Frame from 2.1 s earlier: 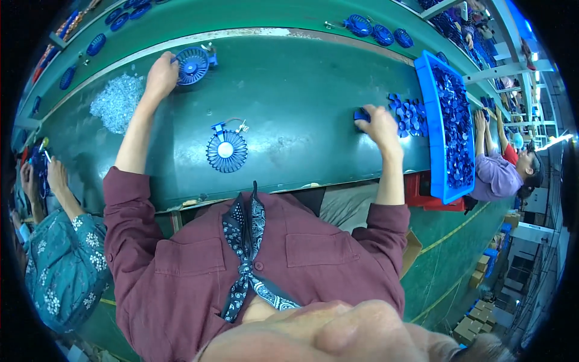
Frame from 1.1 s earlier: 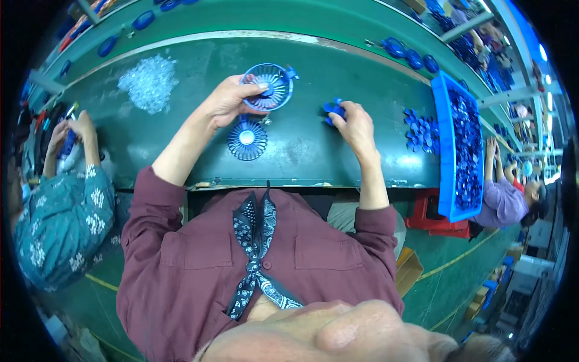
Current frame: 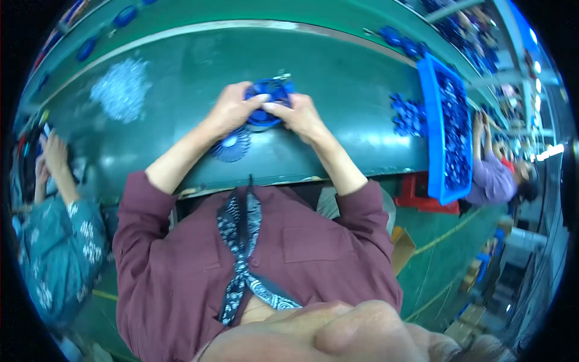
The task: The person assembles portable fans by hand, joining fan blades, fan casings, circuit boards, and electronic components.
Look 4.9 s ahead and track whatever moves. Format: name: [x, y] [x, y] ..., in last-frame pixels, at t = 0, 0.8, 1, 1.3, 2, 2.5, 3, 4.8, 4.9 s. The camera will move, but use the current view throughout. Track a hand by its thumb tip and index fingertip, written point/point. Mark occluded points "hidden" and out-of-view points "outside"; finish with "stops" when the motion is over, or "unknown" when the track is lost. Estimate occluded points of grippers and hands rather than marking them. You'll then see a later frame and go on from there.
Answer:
blue fan casing with wired circuit board: [267, 102] [360, 14] stops
blue fan casing with wired circuit board: [231, 143] [244, 124] [249, 111] [245, 109] [247, 106] [249, 109] [250, 111] [229, 181] [228, 180]
blue fan blade: hidden hidden [342, 88] [328, 98] [317, 105] stops
left hand: [268, 96]/[263, 92] [241, 140]/[253, 108] [253, 134]/[259, 93] [249, 133]/[250, 90] [262, 124]/[256, 91] [268, 125]/[264, 94] [268, 128]/[263, 94] [241, 205]/[237, 160] [241, 204]/[237, 159]
right hand: [270, 106]/[274, 106] [380, 94]/[380, 92] [347, 88]/[347, 84] [341, 96]/[339, 89] [209, 67]/[209, 65] [167, 58]/[171, 54] [199, 53]/[200, 50] [265, 160]/[260, 162] [265, 160]/[261, 161]

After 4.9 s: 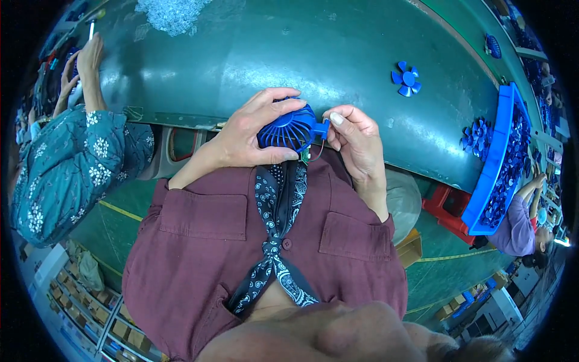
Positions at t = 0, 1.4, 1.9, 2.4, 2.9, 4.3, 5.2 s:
blue fan casing with wired circuit board: [288, 127] [283, 122] [283, 127] [283, 126] [280, 135] [277, 92] [310, 54]
left hand: [292, 158]/[303, 105] [288, 152]/[300, 101] [290, 151]/[296, 106] [289, 155]/[306, 113] [288, 159]/[300, 145] [282, 111]/[279, 65] [297, 37]/[311, 42]
right hand: [335, 116]/[328, 115] [330, 117]/[324, 114] [328, 126]/[322, 116] [325, 126]/[321, 121] [323, 148]/[317, 141] [352, 122]/[355, 112] [395, 74]/[408, 65]

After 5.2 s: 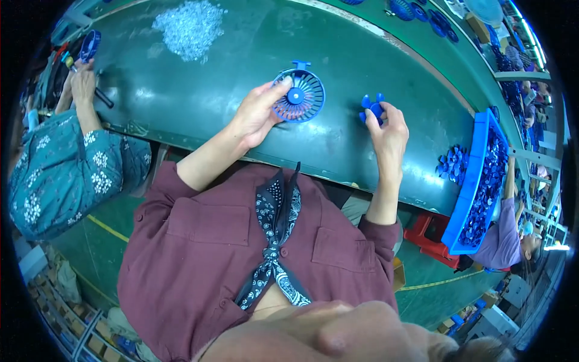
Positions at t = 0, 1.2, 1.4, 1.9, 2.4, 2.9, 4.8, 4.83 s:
blue fan casing with wired circuit board: [298, 95] [338, 92] [350, 82] [376, 31] [435, 12] stops
blue fan blade: [374, 110] [314, 103] [322, 94] [334, 43] hidden hidden hidden hidden
blue fan casing with wired circuit board: hidden [380, 7] [380, 7] [380, 7] [396, 16] [315, 37] [305, 45] [305, 45]
blue fan casing with wired circuit board: [402, 9] [402, 9] [402, 9] [402, 9] [438, 34] [431, 84] [339, 108] [338, 109]
left hand: [287, 80]/[299, 84] [317, 101]/[315, 88] [324, 92]/[322, 81] [336, 39]/[332, 38] [381, 23]/[385, 20] [306, 60]/[310, 51] [335, 98]/[336, 101] [334, 99]/[335, 99]
right hand: [371, 112]/[383, 103] [317, 108]/[324, 93] [327, 101]/[332, 89] [354, 61]/[353, 61] [427, 42]/[426, 42] [395, 102]/[398, 92] [329, 116]/[339, 99] [330, 116]/[341, 97]

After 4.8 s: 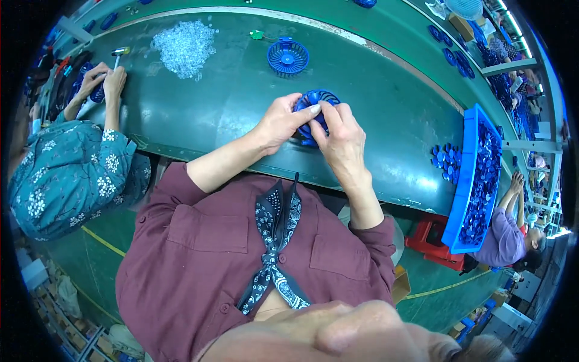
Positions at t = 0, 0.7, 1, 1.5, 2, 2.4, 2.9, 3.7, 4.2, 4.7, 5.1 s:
blue fan casing with wired circuit board: [288, 57] [289, 57] [289, 73] [289, 73] [289, 73] [289, 73] [289, 73] [289, 73] [289, 73] [293, 78] [304, 86]
blue fan casing with wired circuit board: [318, 112] [348, 71] [373, 15] stops
blue fan blade: [317, 113] [347, 70] [373, 14] [373, 14] [373, 14] [373, 14] [373, 14] hidden hidden hidden hidden
blue fan casing with wired circuit board: hidden outside outside outside [243, 4] [229, 37] stops
blue fan casing with wired circuit board: hidden outside outside outside outside outside [319, 3] [312, 102] [301, 123] [382, 53] [396, 32]
blue fan blade: hidden hidden hidden hidden [398, 113] [383, 110] [379, 108] [308, 107] [300, 122] [382, 52] [396, 31]
bunch of blue fan blades: hidden hidden hidden [441, 162] [401, 133] [386, 133] stops
left hand: [318, 106]/[320, 106] [295, 67]/[295, 46] [295, 30]/[294, 19] outside [264, 10]/[269, 7] [283, 7]/[277, 5] [308, 0]/[303, 1] [309, 84]/[318, 95] [307, 122]/[307, 112] [299, 73]/[314, 71] [305, 69]/[304, 70]
right hand: [316, 123]/[324, 104] [354, 71]/[360, 75] [370, 55]/[368, 55] [441, 161]/[453, 163] [396, 130]/[403, 121] [395, 118]/[403, 110] [378, 120]/[386, 108] [314, 119]/[322, 101] [307, 133]/[317, 117] [383, 65]/[382, 71] [371, 151]/[376, 141]

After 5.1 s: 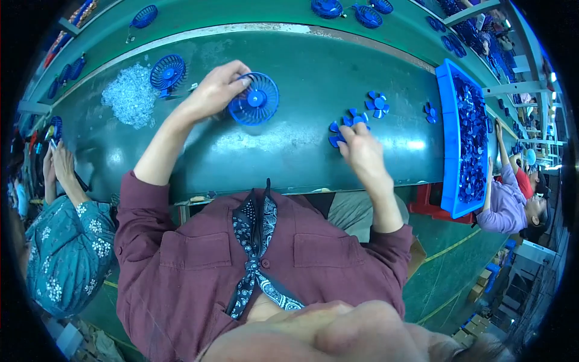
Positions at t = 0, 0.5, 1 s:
blue fan casing with wired circuit board: [253, 99] [235, 115] [247, 116]
left hand: [249, 81]/[249, 81] [228, 106]/[241, 111] [241, 108]/[250, 113]
right hand: [343, 142]/[345, 131] [352, 141]/[344, 128] [343, 132]/[347, 117]

